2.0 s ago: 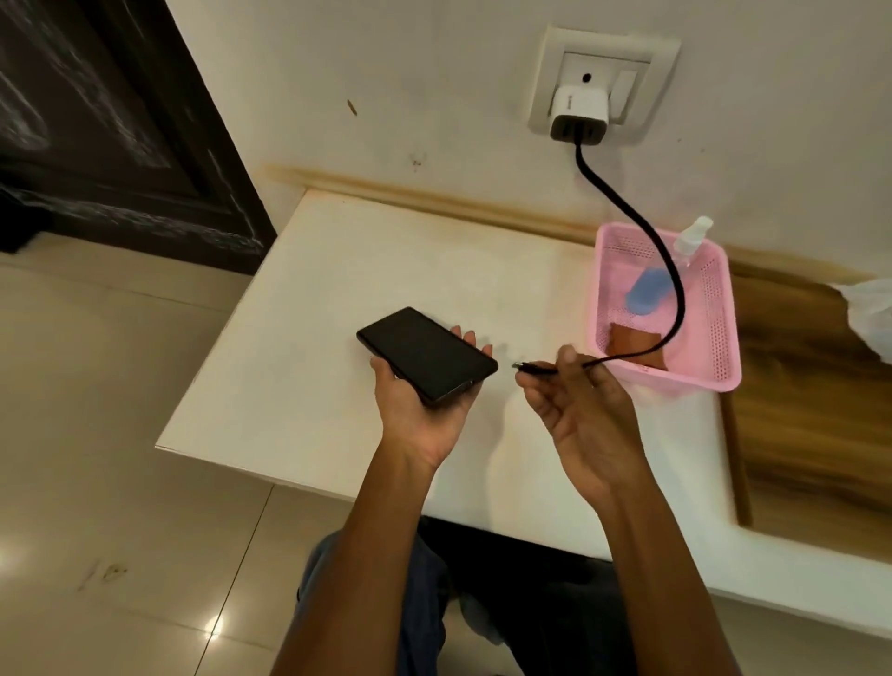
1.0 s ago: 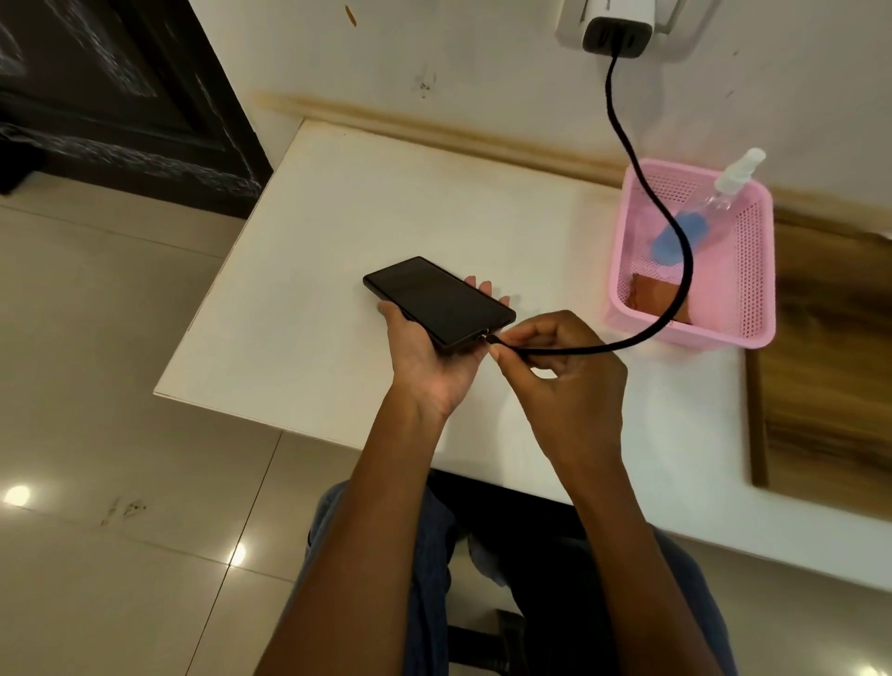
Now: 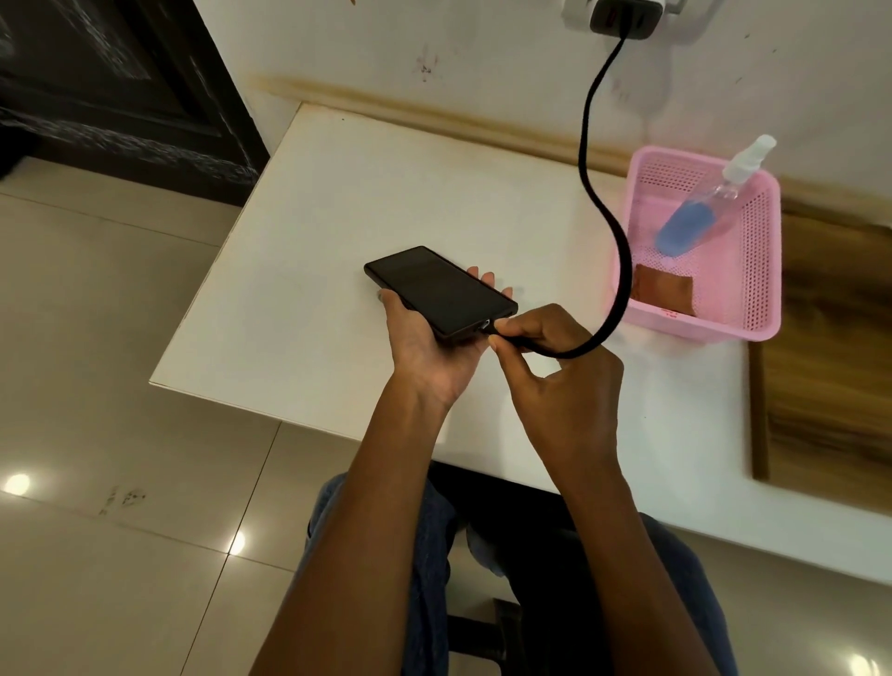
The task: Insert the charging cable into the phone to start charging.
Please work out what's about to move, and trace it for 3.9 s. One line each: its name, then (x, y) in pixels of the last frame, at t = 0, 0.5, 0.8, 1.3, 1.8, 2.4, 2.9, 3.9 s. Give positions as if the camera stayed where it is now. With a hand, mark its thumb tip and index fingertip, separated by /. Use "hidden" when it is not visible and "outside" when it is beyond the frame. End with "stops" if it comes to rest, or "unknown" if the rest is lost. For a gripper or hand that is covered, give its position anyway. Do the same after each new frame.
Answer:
black smartphone: (440, 293) (448, 290) (443, 286) (416, 267) (421, 265) (430, 270) (431, 272) (443, 272)
black charging cable: (617, 230) (616, 227) (635, 229) (640, 235) (607, 235) (633, 257) (638, 279) (625, 288)
left hand: (395, 277)/(461, 261) (405, 270)/(469, 260) (402, 268)/(473, 259) (384, 257)/(457, 243) (388, 256)/(466, 249) (392, 254)/(462, 236) (390, 262)/(459, 241) (403, 254)/(474, 243)
right hand: (496, 335)/(503, 328) (497, 332)/(500, 333) (491, 327)/(501, 317) (497, 322)/(479, 366) (491, 330)/(476, 368) (537, 318)/(548, 296) (633, 25)/(612, 91) (624, 8)/(631, 44)

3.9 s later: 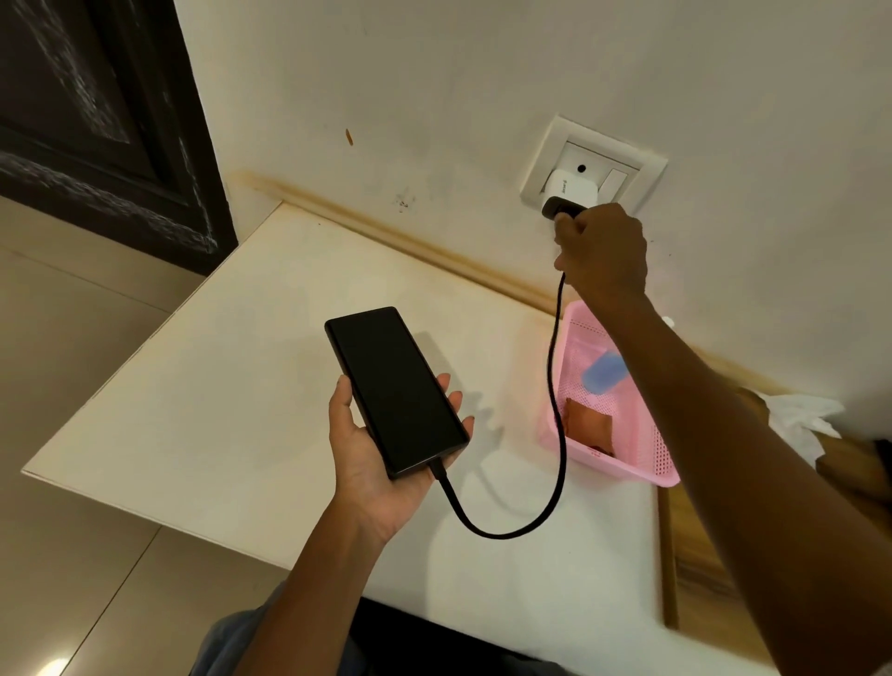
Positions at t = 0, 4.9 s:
black charging cable: (559, 425) (629, 371)

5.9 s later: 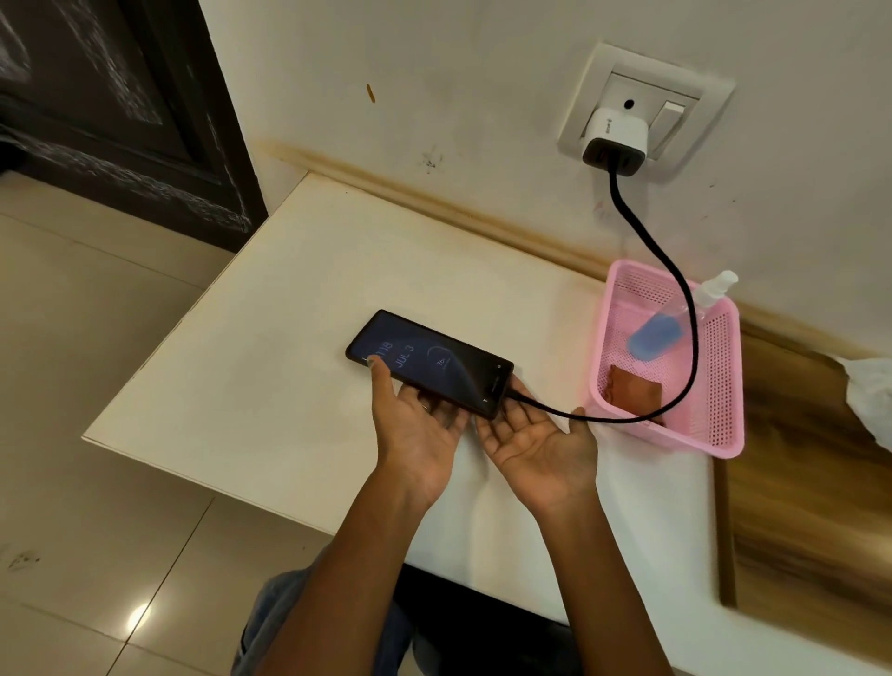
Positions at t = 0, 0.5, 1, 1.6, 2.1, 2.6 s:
left hand: (383, 352)/(436, 353) (383, 353)/(419, 355) (372, 368)/(399, 362) (379, 379)/(401, 369) (444, 439)/(437, 400) (470, 483)/(448, 423)
right hand: (564, 393)/(505, 376) (568, 393)/(507, 383) (585, 412)/(525, 395) (536, 420)/(527, 412) (512, 457)/(511, 435) (489, 497)/(521, 446)

